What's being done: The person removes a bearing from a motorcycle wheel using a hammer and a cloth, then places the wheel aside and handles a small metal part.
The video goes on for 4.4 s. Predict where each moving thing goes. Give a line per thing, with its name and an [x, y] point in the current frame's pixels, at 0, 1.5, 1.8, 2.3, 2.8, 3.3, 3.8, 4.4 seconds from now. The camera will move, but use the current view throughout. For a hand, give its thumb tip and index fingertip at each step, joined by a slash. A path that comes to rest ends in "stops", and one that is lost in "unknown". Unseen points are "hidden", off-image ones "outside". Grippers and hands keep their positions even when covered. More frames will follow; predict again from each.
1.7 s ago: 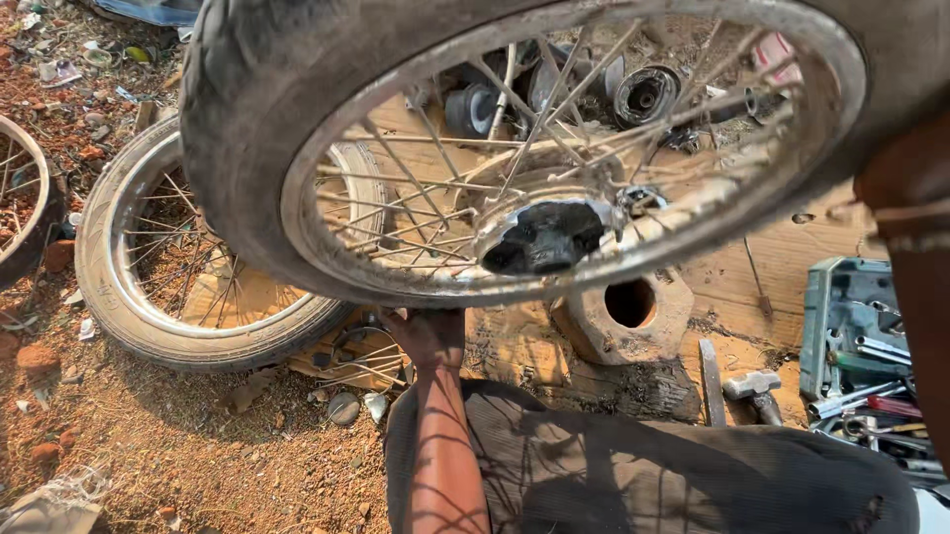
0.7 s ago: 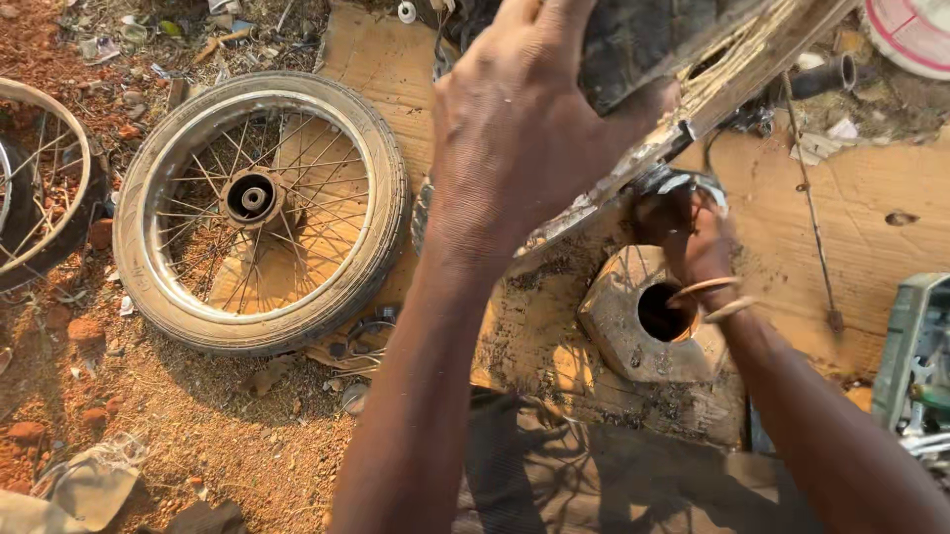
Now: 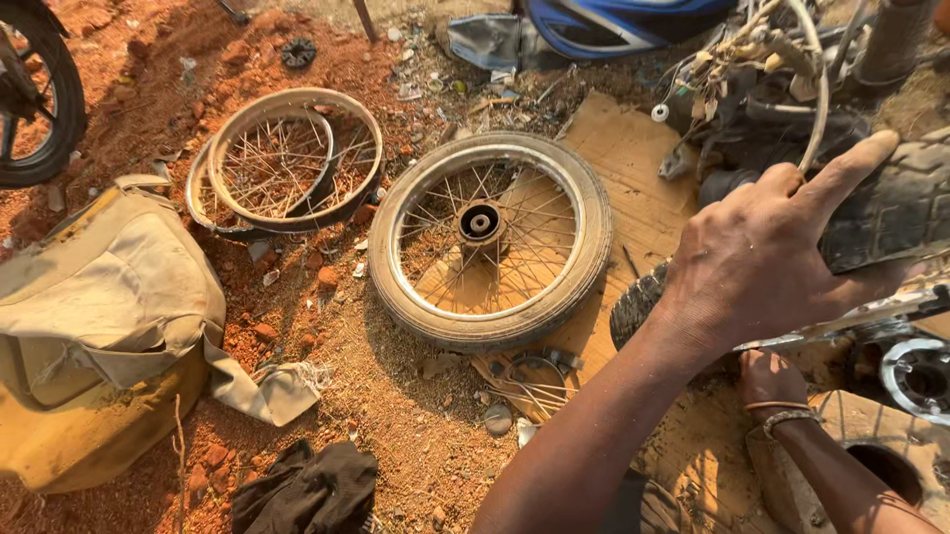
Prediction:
spoked motorcycle wheel with knobby tire and wide hub: [831, 252] outside outside outside outside outside outside [917, 516]
round silver and black metal hub piece: [916, 377] [916, 377] [916, 377] [916, 377] [922, 379] outside outside outside
left hand: [919, 287]/[877, 149] outside outside [893, 281]/outside [924, 295]/outside [849, 299]/[873, 174] outside outside
right hand: [733, 352]/[737, 353] outside outside outside [895, 396]/outside outside outside outside

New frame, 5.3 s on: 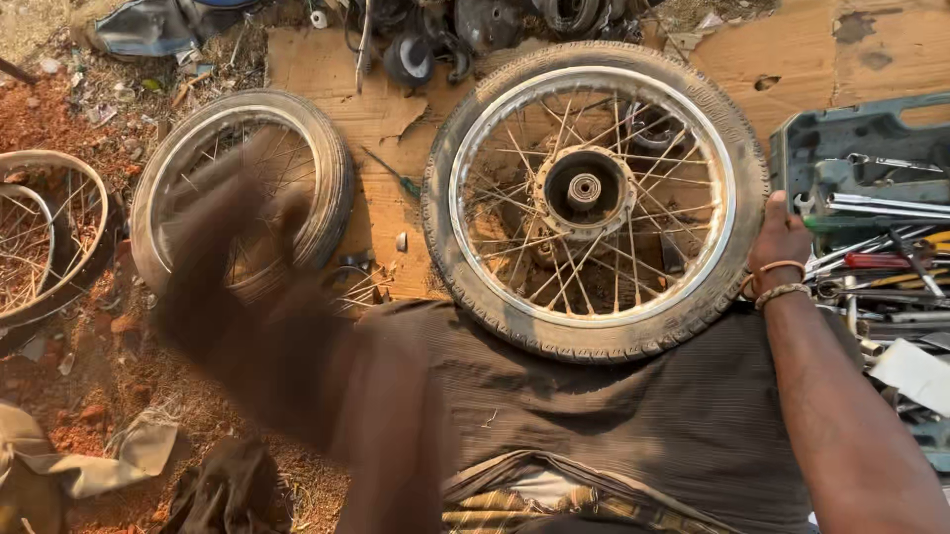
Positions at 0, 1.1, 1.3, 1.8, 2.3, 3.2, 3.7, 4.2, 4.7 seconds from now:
spoked motorcycle wheel with knobby tire and wide hub: [591, 200] [571, 207] [571, 205] [575, 202] [569, 203] [585, 207] [587, 203] [586, 209] [577, 211]
steel hammer with metal handle: hidden hidden hidden hidden [827, 297] outside [662, 264] outside [797, 224]
left hand: [429, 321]/[295, 222] [450, 259]/[425, 250] [451, 258]/[426, 252] [457, 255]/[428, 251] [454, 257]/[426, 249] [461, 250]/[438, 247] [457, 239]/[435, 235] [457, 244]/[429, 244] [446, 244]/[424, 236]
right hand: [774, 172]/[758, 216] [796, 403]/[793, 379] [777, 398]/[787, 368] [784, 412]/[808, 369] [906, 325]/[906, 303] [937, 358]/outside [635, 297]/[644, 304] outside [754, 298]/[770, 302]

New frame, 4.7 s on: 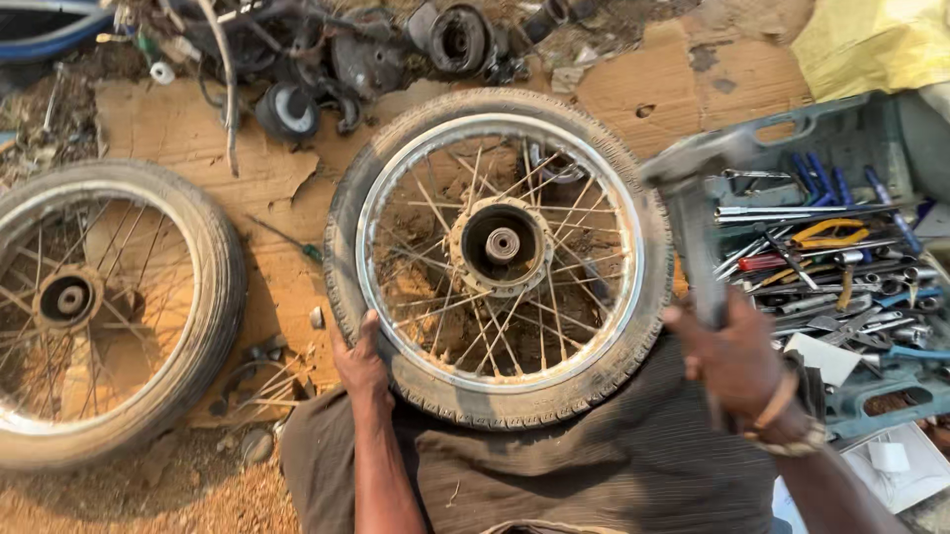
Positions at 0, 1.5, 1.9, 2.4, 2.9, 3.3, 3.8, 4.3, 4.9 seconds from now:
steel hammer with metal handle: [701, 245] [882, 255] [628, 253] [693, 224] [837, 195] [580, 253] [693, 260] [591, 294] [578, 276]
left hand: [369, 315]/[340, 305] [371, 317]/[337, 311] [372, 314]/[338, 317] [367, 322]/[344, 317] [371, 321]/[341, 322] stops
right hand: [680, 320]/[693, 320] [806, 244]/[822, 243] [594, 306]/[612, 306] [633, 236]/[699, 209] [749, 187]/[767, 201] [581, 328]/[596, 324] [670, 334]/[678, 337] [567, 344]/[579, 344] [558, 324]/[571, 316]

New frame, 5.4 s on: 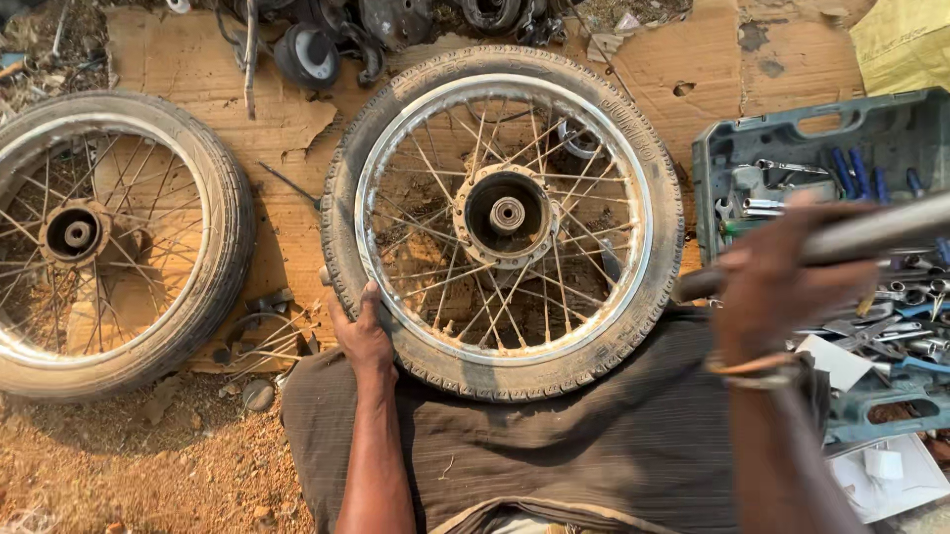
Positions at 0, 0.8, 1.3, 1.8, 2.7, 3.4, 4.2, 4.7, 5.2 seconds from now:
steel hammer with metal handle: [868, 234] [603, 267] [883, 219] [663, 234] [689, 224] [822, 270] [602, 277] [823, 250] [850, 221]
left hand: [370, 285]/[336, 285] [377, 288]/[344, 287] [377, 281]/[357, 273] [378, 281]/[360, 274] [376, 282]/[360, 273] [388, 283]/[348, 289] [384, 283]/[350, 286] [381, 287]/[353, 291] [370, 287]/[344, 300]
right hand: [801, 182]/[802, 210] [565, 309]/[580, 290] [806, 190]/[824, 207] [603, 293]/[615, 297] [629, 284]/[643, 296] [838, 222]/[839, 227] [574, 309]/[589, 319] [737, 212]/[766, 220] [741, 264]/[759, 269]

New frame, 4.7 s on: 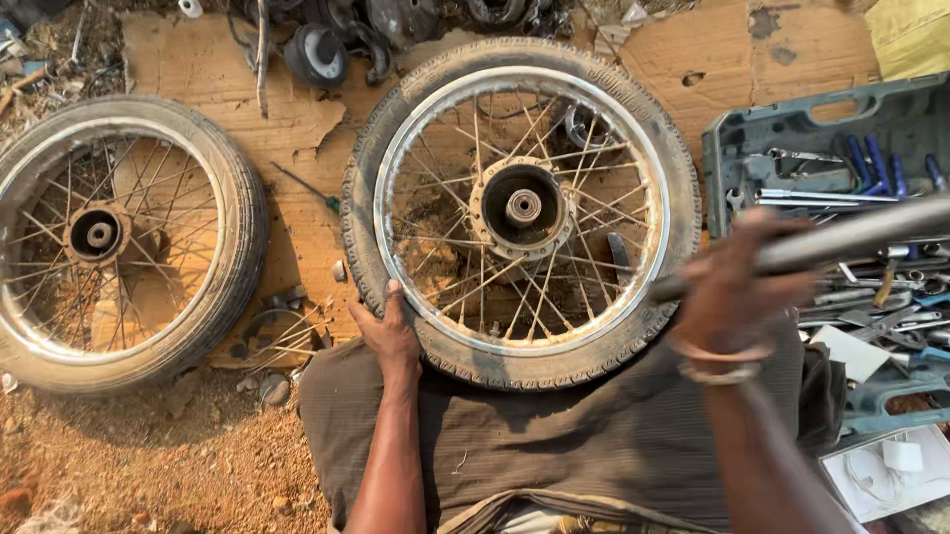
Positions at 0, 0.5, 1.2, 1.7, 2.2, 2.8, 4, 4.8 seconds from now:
steel hammer with metal handle: [839, 240] [866, 211] [889, 289] [686, 230] [616, 245] [727, 199] [909, 182] [600, 242]
right hand: [750, 204]/[779, 211] [754, 255]/[772, 261] [861, 222]/[861, 229] [656, 311]/[668, 320] [582, 284]/[601, 287] [628, 225]/[651, 229] [840, 134]/[849, 149] [581, 286]/[599, 269]

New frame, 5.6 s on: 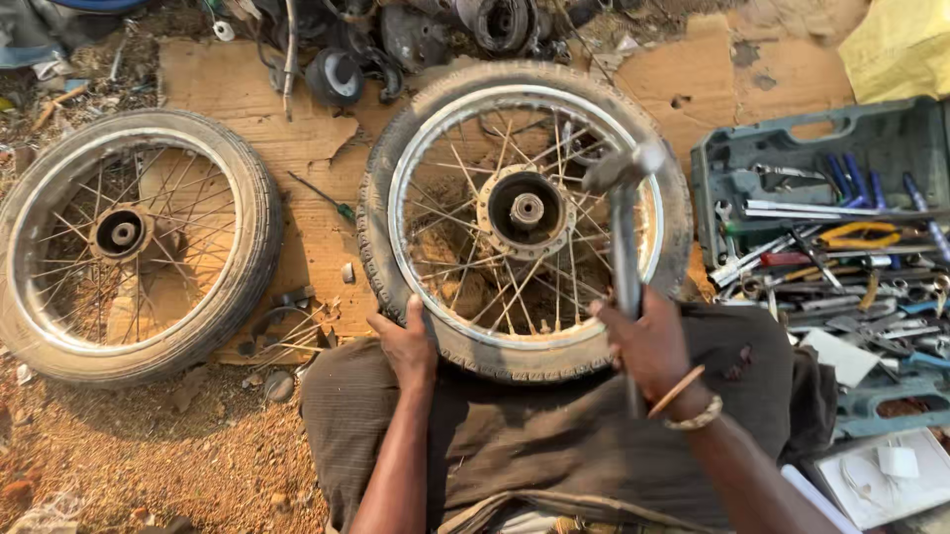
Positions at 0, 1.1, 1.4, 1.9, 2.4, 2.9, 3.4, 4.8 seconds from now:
steel hammer with metal handle: [626, 245] [822, 198] [665, 251] [713, 211] [839, 185] [836, 163] [626, 251] [653, 230]
left hand: [403, 293]/[364, 313] [410, 291]/[370, 294] [404, 291]/[365, 291] [406, 295]/[368, 300] [405, 292]/[364, 298] [407, 286]/[371, 284] [406, 283]/[368, 285] [411, 285]/[356, 301]
right hand: [596, 309]/[611, 314] [787, 164]/[844, 150] [621, 294]/[644, 283] [626, 222]/[650, 228] [802, 154]/[838, 151] [742, 248]/[758, 259] [594, 298]/[610, 293] [620, 295]/[633, 288]

